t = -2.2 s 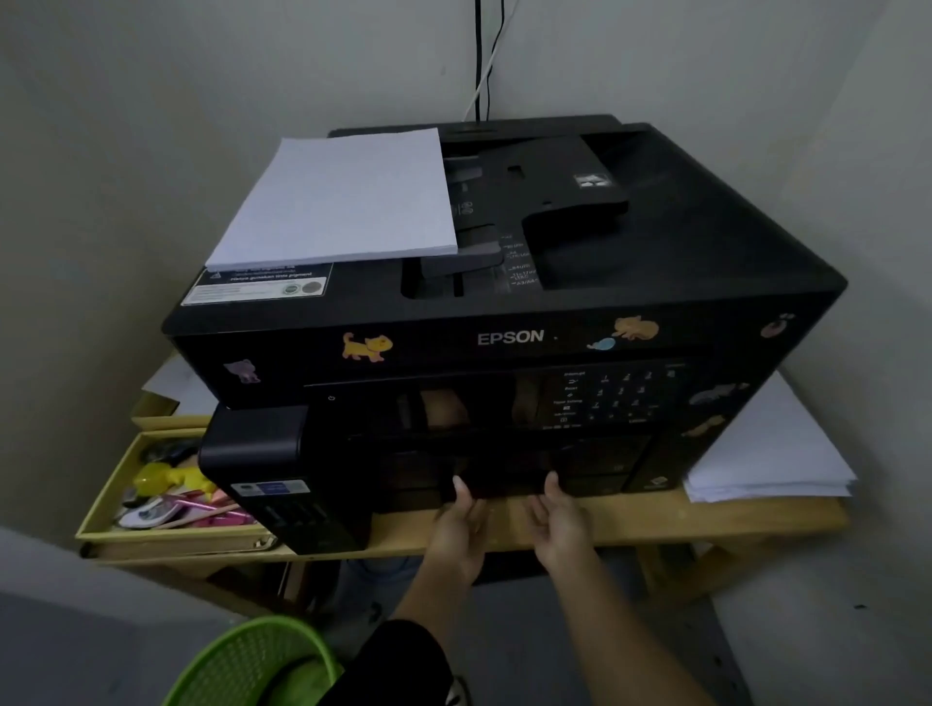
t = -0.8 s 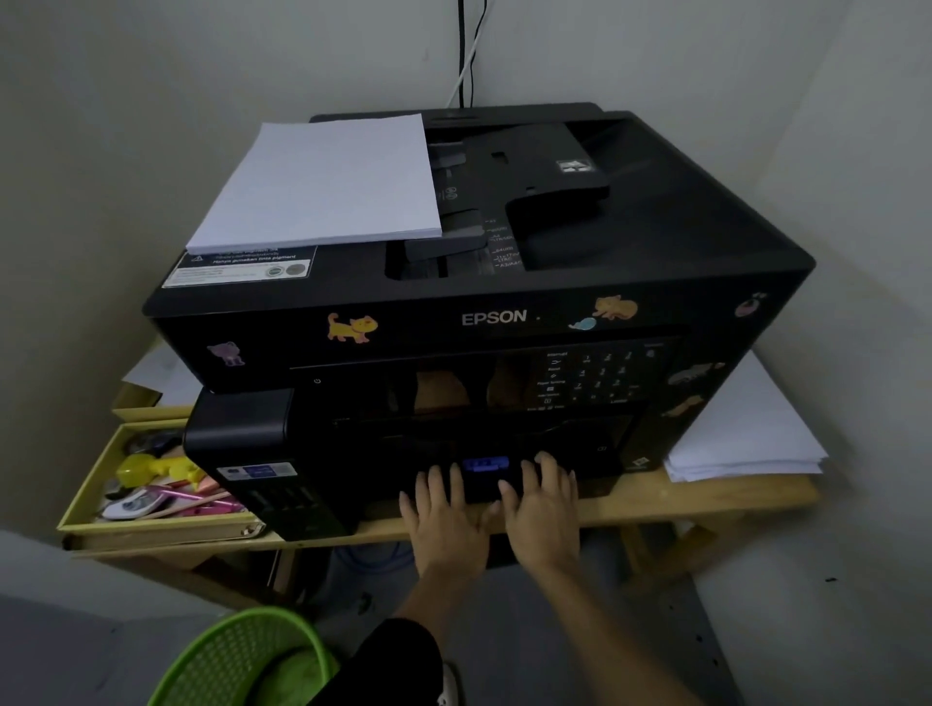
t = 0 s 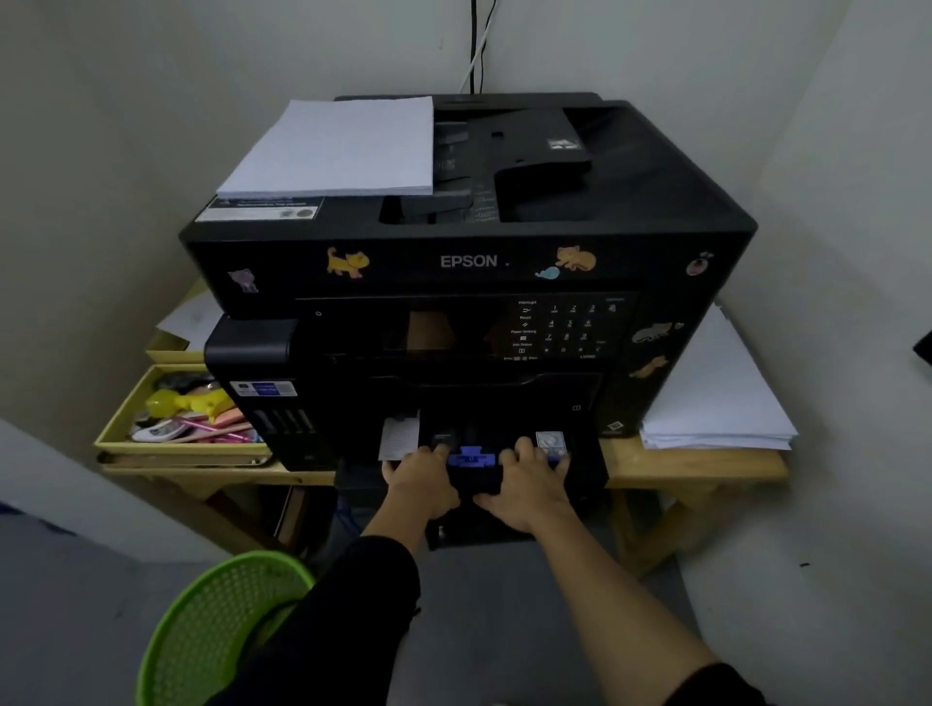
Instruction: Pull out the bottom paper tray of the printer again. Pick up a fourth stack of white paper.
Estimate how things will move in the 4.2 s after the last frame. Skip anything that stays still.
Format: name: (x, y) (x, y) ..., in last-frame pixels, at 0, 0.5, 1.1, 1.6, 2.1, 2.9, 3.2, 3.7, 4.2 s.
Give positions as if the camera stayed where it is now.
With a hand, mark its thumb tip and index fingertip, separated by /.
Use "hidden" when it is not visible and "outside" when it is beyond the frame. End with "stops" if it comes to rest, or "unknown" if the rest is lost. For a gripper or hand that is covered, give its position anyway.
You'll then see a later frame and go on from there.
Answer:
black paper tray with blue guides: (473, 463) (464, 530) (457, 634) (449, 616) (468, 631) stops
stack of white paper: (341, 146) (341, 146) (341, 146) (341, 146) (341, 146) (341, 146) (343, 141) (363, 68) outside
left hand: (456, 498)/(440, 454) (425, 579)/(440, 524) (417, 663)/(439, 601) (455, 658)/(439, 608) (420, 213)/(414, 193) (331, 163)/(332, 169) (345, 163)/(334, 167) (296, 72)/(293, 107) (261, 9)/(248, 4)
right hand: (474, 498)/(501, 463) (502, 584)/(511, 527) (513, 665)/(519, 593) (505, 673)/(518, 587) (447, 224)/(451, 212) (391, 154)/(420, 166) (400, 129)/(413, 128) (432, 96)/(440, 85) (400, 45)/(426, 4)

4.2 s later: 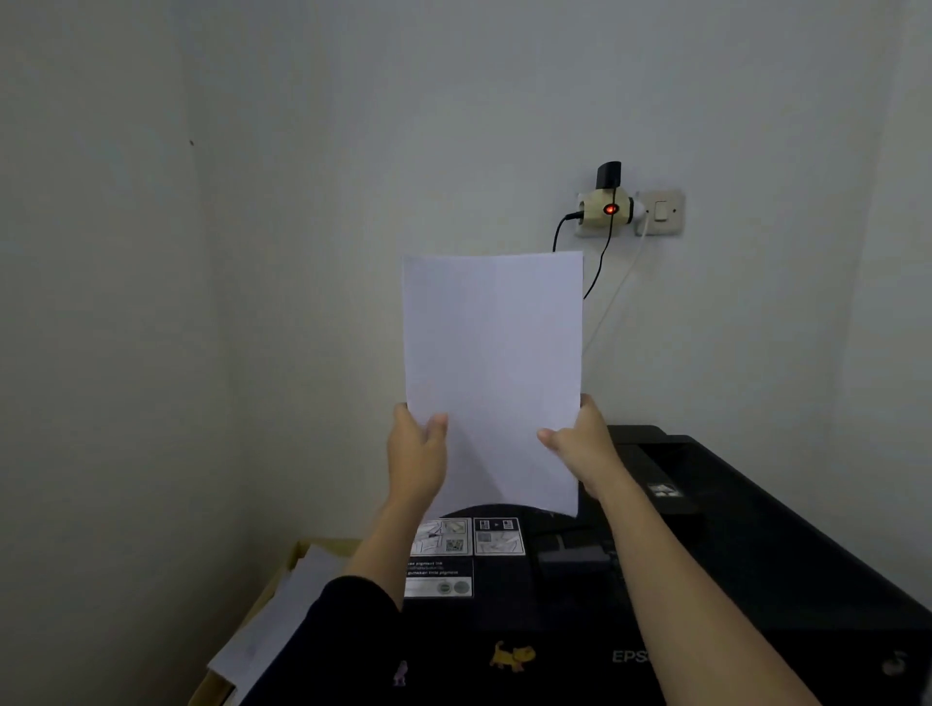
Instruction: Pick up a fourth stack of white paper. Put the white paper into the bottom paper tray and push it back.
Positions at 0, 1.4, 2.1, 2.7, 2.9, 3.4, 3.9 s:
stack of white paper: (494, 381) (544, 403) outside outside outside outside outside
left hand: (439, 412)/(425, 405) (476, 441)/(466, 428) outside outside outside outside outside
right hand: (537, 431)/(553, 402) (598, 431)/(602, 427) outside outside outside outside outside

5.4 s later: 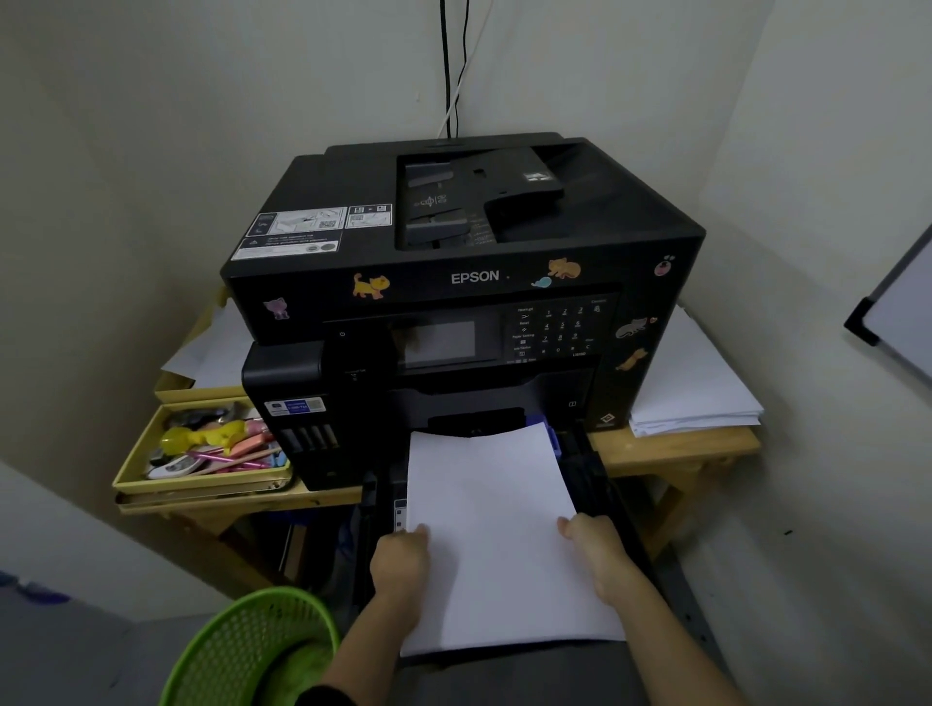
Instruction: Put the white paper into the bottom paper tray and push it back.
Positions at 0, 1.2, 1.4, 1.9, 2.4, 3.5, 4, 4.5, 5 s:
black paper tray with blue guides: (498, 550) (498, 550) (498, 550) (498, 550) (498, 550) (484, 477) (483, 462) (479, 425) (483, 410)
stack of white paper: (498, 534) (496, 517) (491, 497) (492, 494) (485, 497) (477, 443) (477, 431) (476, 410) hidden
left hand: (422, 528)/(424, 553) (432, 516)/(433, 530) (426, 496)/(427, 512) (430, 486)/(425, 512) (499, 563)/(458, 495) (459, 517)/(457, 450) (441, 433)/(446, 476) (390, 371)/(428, 391) (391, 374)/(420, 390)
right hand: (563, 530)/(572, 535) (556, 496)/(575, 504) (544, 491)/(548, 501) (576, 519)/(564, 526) (543, 548)/(537, 492) (524, 516)/(505, 454) (546, 431)/(585, 476) (575, 362)/(557, 396) (565, 360)/(558, 380)

